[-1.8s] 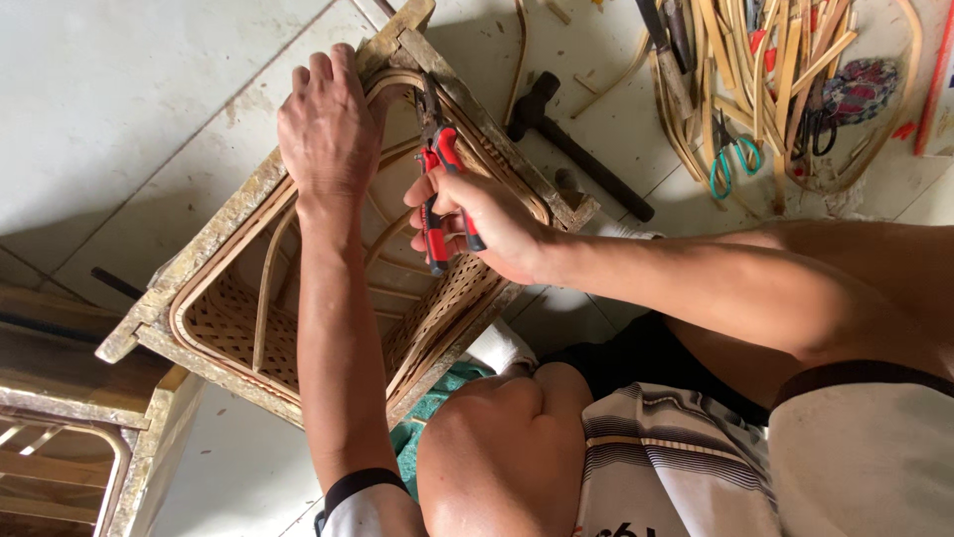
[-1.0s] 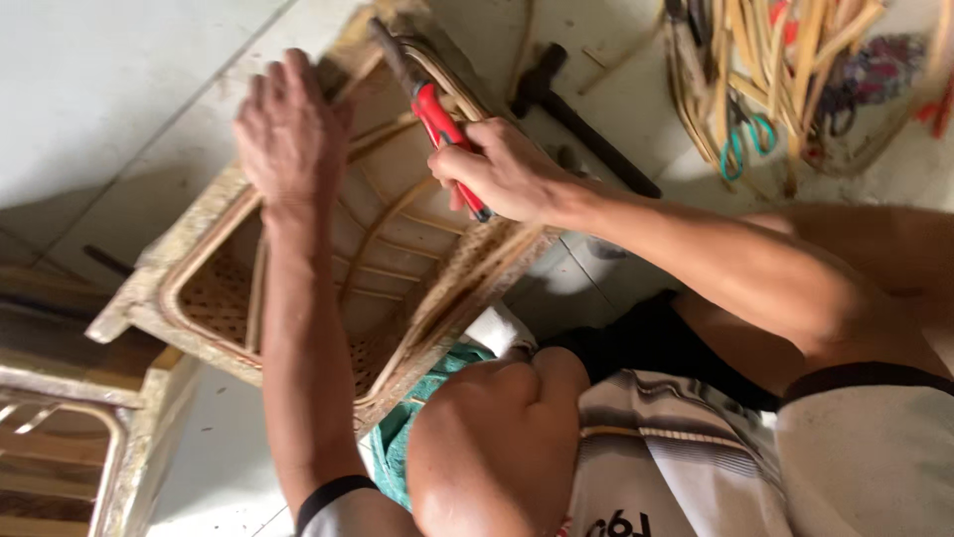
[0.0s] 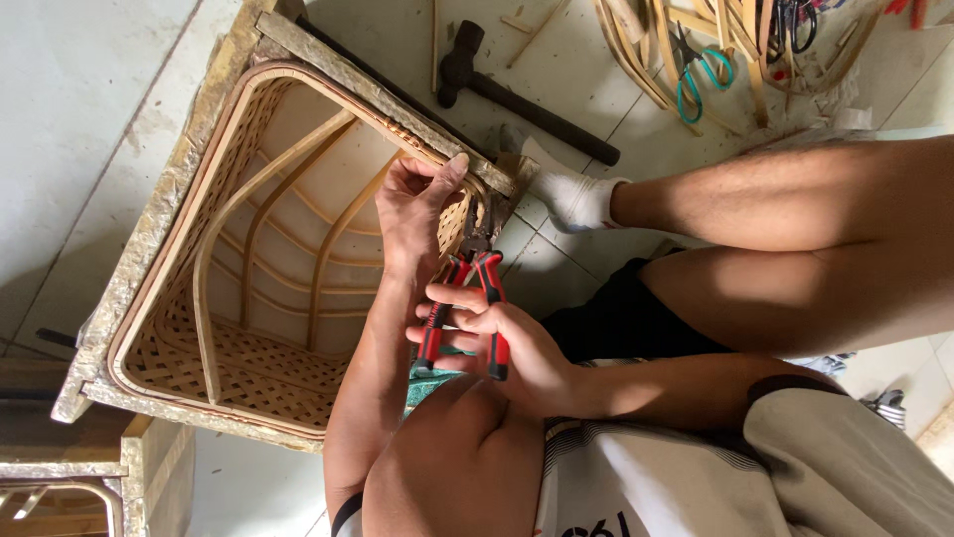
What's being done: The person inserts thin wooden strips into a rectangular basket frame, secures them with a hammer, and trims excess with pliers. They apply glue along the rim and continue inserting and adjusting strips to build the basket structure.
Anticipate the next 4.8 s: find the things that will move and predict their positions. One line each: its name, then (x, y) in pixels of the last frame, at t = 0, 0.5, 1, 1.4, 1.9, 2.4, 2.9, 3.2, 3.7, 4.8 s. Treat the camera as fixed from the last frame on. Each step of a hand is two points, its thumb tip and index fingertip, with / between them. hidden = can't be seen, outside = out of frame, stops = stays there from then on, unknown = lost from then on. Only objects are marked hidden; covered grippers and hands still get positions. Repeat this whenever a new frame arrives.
red-handled pliers: (474, 268) (469, 260) (516, 262) (500, 150) (464, 144) (459, 142) (436, 136) (459, 144) (598, 37) (563, 37)
woven basket in wooden frame: (291, 246) (291, 246) (291, 246) (291, 246) (291, 246) (291, 246) (291, 246) (291, 246) (290, 265) (327, 248)
left hand: (456, 161)/(438, 172) (464, 168)/(444, 176) (463, 170)/(454, 172) (487, 236)/(483, 222) (492, 233)/(484, 228) (489, 224)/(482, 218) (503, 213)/(494, 215) (499, 210)/(489, 204) (457, 314)/(414, 276) (265, 187)/(155, 163)
right hand: (475, 322)/(433, 294) (476, 289)/(435, 264) (490, 264)/(459, 294) (566, 113)/(511, 93) (524, 139)/(478, 104) (525, 89)/(452, 92) (504, 131)/(456, 97) (518, 76)/(478, 67) (611, 66)/(630, 56) (516, 72)/(501, 69)

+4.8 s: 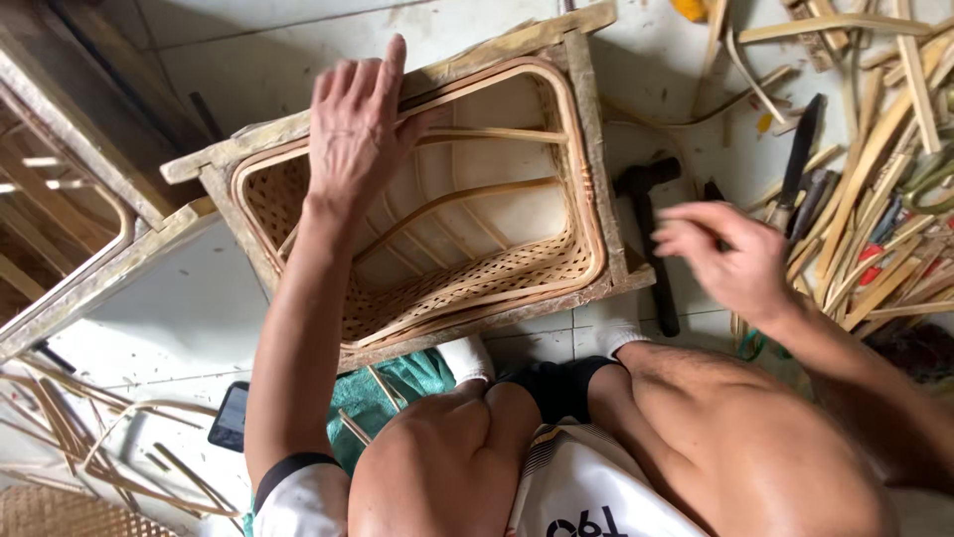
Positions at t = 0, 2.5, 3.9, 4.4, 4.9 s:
woven basket in wooden frame: (425, 201) (416, 217) (460, 212) (444, 202) (426, 207)
left hand: (429, 122)/(383, 41) (310, 297)/(284, 287) (331, 289)/(308, 264) (319, 291)/(266, 286) (361, 313)/(326, 297)

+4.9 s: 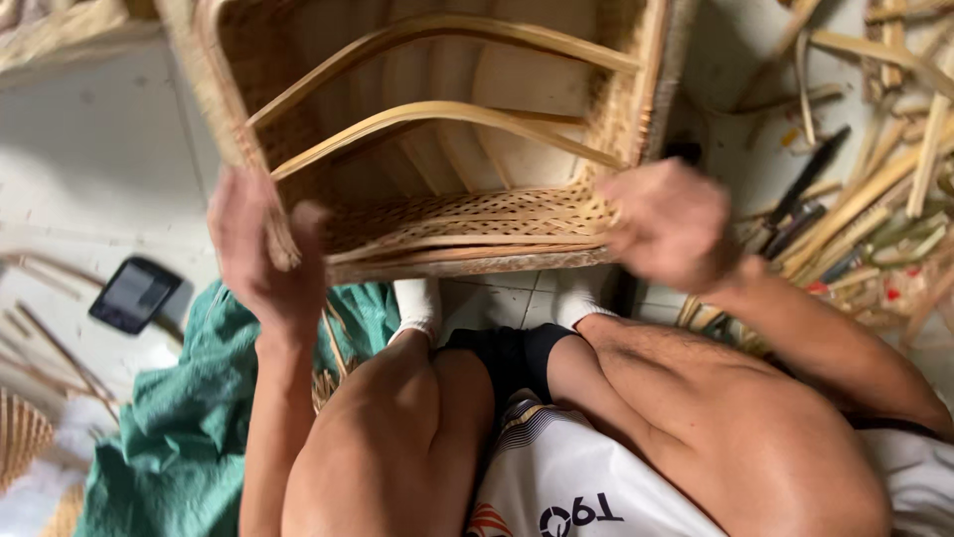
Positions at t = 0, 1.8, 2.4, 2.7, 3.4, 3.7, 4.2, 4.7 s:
woven basket in wooden frame: (440, 112) (435, 102) (435, 102) (435, 102) (415, 99) (423, 99) (415, 99) (419, 107)
curved bamboo strip: hidden hidden (627, 134) (631, 123) (622, 109) (600, 116) (578, 124) (580, 124)
left hand: (322, 216)/(282, 185) (431, 277)/(440, 231) (435, 268)/(440, 226) (435, 272)/(441, 230) outside outside outside outside

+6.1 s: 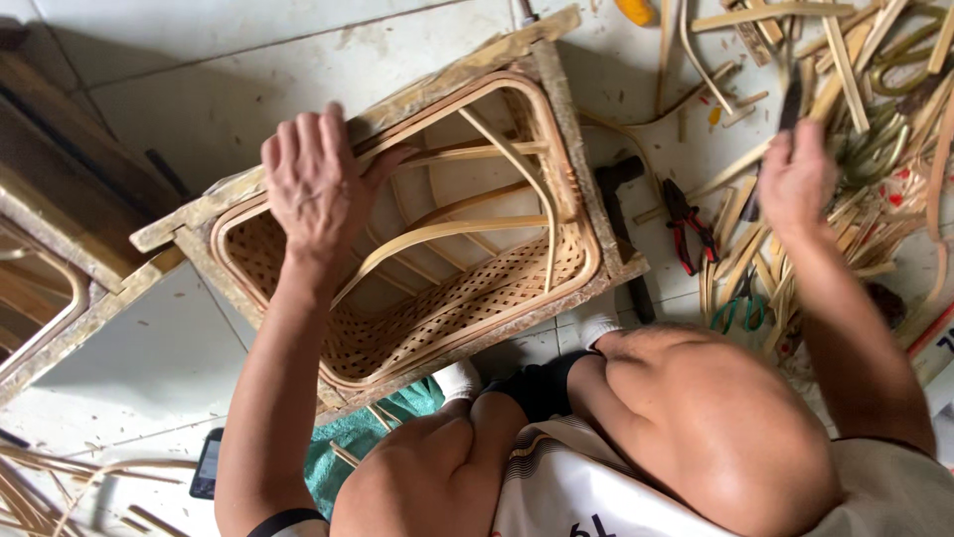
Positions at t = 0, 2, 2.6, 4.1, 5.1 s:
woven basket in wooden frame: (410, 231) (465, 205) (425, 228) (397, 226) (397, 226)
black-bladed knife: (784, 131) (316, 145) hidden hidden (751, 207)
curved bamboo strip: hidden hidden hidden (695, 185) (492, 190)
left hand: (402, 152)/(329, 108) (356, 99)/(346, 73) (340, 158)/(294, 147) (466, 354)/(461, 302) (393, 268)/(421, 243)
right hand: (773, 128)/(774, 123) (372, 163)/(393, 154) (540, 31)/(561, 43) (721, 81)/(703, 71) (447, 150)/(437, 114)

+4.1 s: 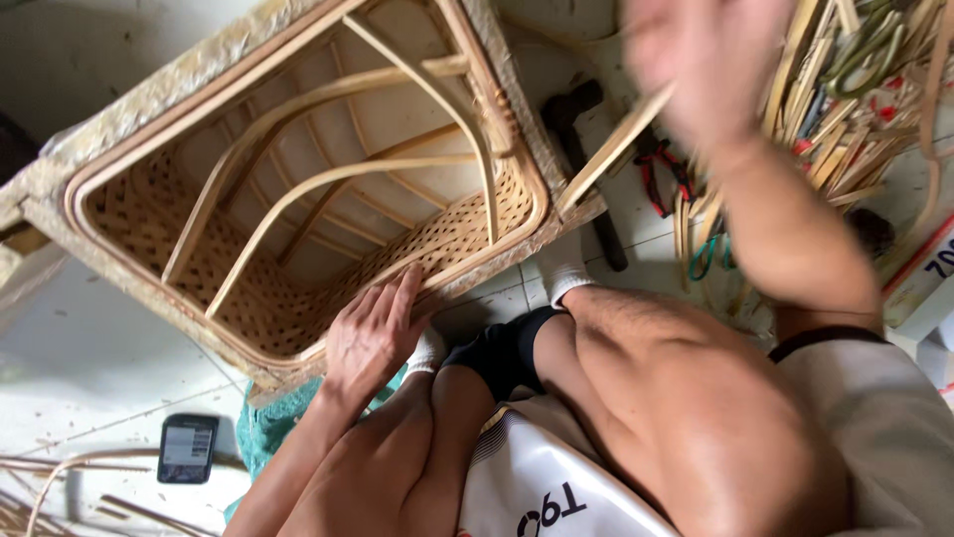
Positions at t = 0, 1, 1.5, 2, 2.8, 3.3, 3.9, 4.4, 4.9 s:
woven basket in wooden frame: (313, 179) (313, 179) (313, 179) (324, 178) (337, 185) stops
curved bamboo strip: (656, 104) (423, 132) (425, 123) (416, 144) (393, 160) (407, 131) stops
curved bamboo strip: hidden hidden hidden hidden hidden outside outside outside (459, 126)
left hand: (427, 318)/(414, 264) (322, 231)/(345, 199) (303, 77)/outside (303, 55)/outside (255, 61)/outside (227, 107)/(174, 125) (230, 133)/(177, 143) (241, 132)/(97, 59) (383, 333)/(356, 292)
right hand: outside (367, 85)/(347, 40) (361, 85)/(347, 33) (349, 89)/(331, 44) (301, 116)/(288, 42) outside outside outside (451, 61)/(416, 46)

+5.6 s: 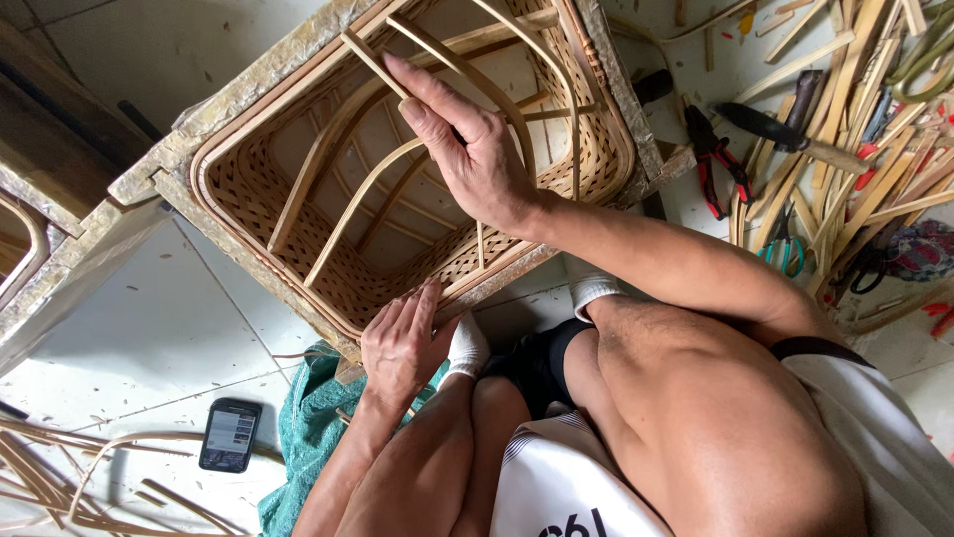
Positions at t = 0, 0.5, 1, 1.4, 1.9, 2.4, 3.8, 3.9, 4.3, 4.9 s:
woven basket in wooden frame: (410, 164) (410, 164) (425, 147) (429, 157) (442, 141) stops
curved bamboo strip: (444, 134) (437, 148) (440, 156) (440, 165) (462, 128) stops
curved bamboo strip: hidden hidden hidden hidden outside outside (367, 188) (375, 188) (395, 176) (417, 169)
left hand: (454, 319)/(432, 279) (332, 173)/(321, 144) (320, 94)/(332, 48) (297, 99)/(315, 46) (390, 340)/(358, 300) (379, 348)/(350, 314) (420, 267)/(410, 249) (396, 253)/(405, 241) (438, 266)/(414, 228) (434, 300)/(413, 269)
right hand: (415, 114)/(395, 68) (396, 123)/(373, 71) (393, 135)/(372, 90) (363, 144)/(346, 96) (419, 119)/(410, 75) outside (405, 274)/(391, 277) (402, 263)/(400, 262) (334, 111)/(309, 32) (347, 98)/(329, 48)

